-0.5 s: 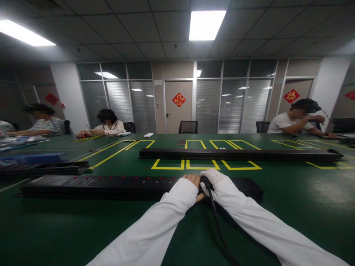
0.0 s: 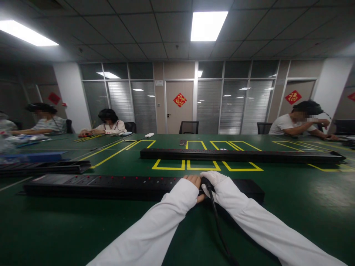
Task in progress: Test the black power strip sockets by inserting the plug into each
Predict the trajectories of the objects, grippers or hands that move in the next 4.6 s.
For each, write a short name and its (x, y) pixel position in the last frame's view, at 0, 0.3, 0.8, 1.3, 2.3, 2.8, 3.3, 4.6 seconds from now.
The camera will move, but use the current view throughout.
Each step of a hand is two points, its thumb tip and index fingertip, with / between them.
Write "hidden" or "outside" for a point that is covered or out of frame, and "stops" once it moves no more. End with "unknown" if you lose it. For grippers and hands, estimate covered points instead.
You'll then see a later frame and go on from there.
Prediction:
black plug with cable: (206, 183) (205, 182) (207, 183) (222, 172) hidden (220, 181) stops
left hand: (204, 194)/(201, 180) (204, 194)/(201, 181) (205, 195)/(202, 179) (207, 195)/(202, 176) (207, 195)/(202, 177) (209, 196)/(202, 176) (225, 195)/(212, 176) (225, 195)/(213, 177)
right hand: (206, 184)/(200, 174) (205, 184)/(200, 174) (205, 181)/(202, 169) (220, 173)/(216, 167) unknown

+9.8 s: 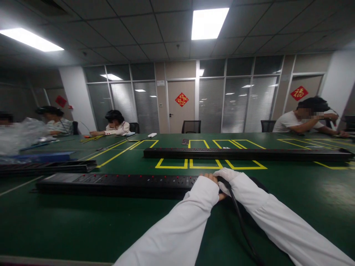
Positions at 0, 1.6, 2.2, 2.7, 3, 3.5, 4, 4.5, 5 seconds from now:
black power strip: (148, 186) (151, 186) (151, 185) (149, 186) (152, 185) (154, 183) (170, 176) (187, 165) (187, 161)
black plug with cable: (222, 180) hidden hidden hidden hidden (278, 162) stops
left hand: (227, 194)/(215, 177) (229, 194)/(215, 174) (229, 193)/(216, 176) (230, 194)/(216, 174) (215, 192)/(204, 166) (176, 188)/(169, 176) (203, 179)/(190, 169) (214, 167)/(202, 160) (212, 163)/(202, 157)

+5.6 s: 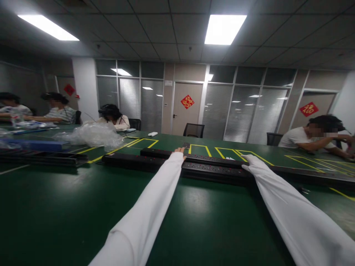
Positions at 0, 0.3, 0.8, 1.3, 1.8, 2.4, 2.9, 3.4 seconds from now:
black power strip: (245, 164) (242, 164) (241, 164) (241, 163) (242, 160) (246, 164) (253, 180) (261, 217)
left hand: (185, 157)/(185, 149) (177, 159)/(180, 149) (179, 159)/(181, 149) (179, 161)/(182, 151) (180, 153)/(183, 144) (180, 159)/(182, 148) (178, 180)/(179, 165) (157, 221)/(157, 200)

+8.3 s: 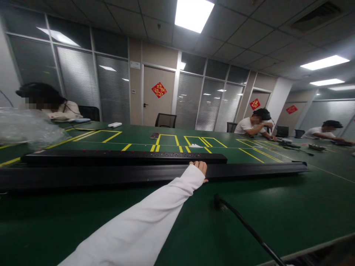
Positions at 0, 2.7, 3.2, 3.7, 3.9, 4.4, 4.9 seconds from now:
black power strip: (186, 173) (203, 176) (221, 179) (241, 183) stops
black plug with cable: (220, 201) (198, 161) (187, 164) (174, 168) (166, 172) (165, 173) (167, 175)
left hand: (207, 180)/(204, 163) (54, 165)/(60, 171) (131, 169)/(125, 174) (160, 174)/(157, 178) (151, 176)/(151, 177) (158, 184)/(158, 173) (163, 191)/(159, 174)

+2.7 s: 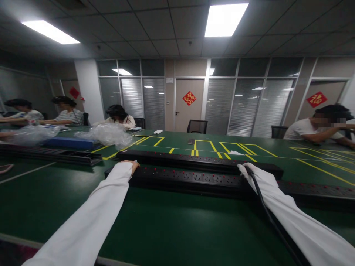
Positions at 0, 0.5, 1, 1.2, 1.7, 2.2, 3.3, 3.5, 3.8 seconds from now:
black power strip: (255, 187) (285, 194) (318, 203) (320, 202) (320, 203) (324, 204) (314, 204) stops
black plug with cable: (246, 170) (234, 172) (221, 175) (214, 177) (214, 178) (216, 180) stops
left hand: (138, 161)/(139, 166) (185, 170)/(180, 174) (209, 178)/(206, 182) (202, 179)/(200, 180) (210, 187)/(207, 178) (215, 194)/(209, 178) (214, 197)/(211, 177) stops

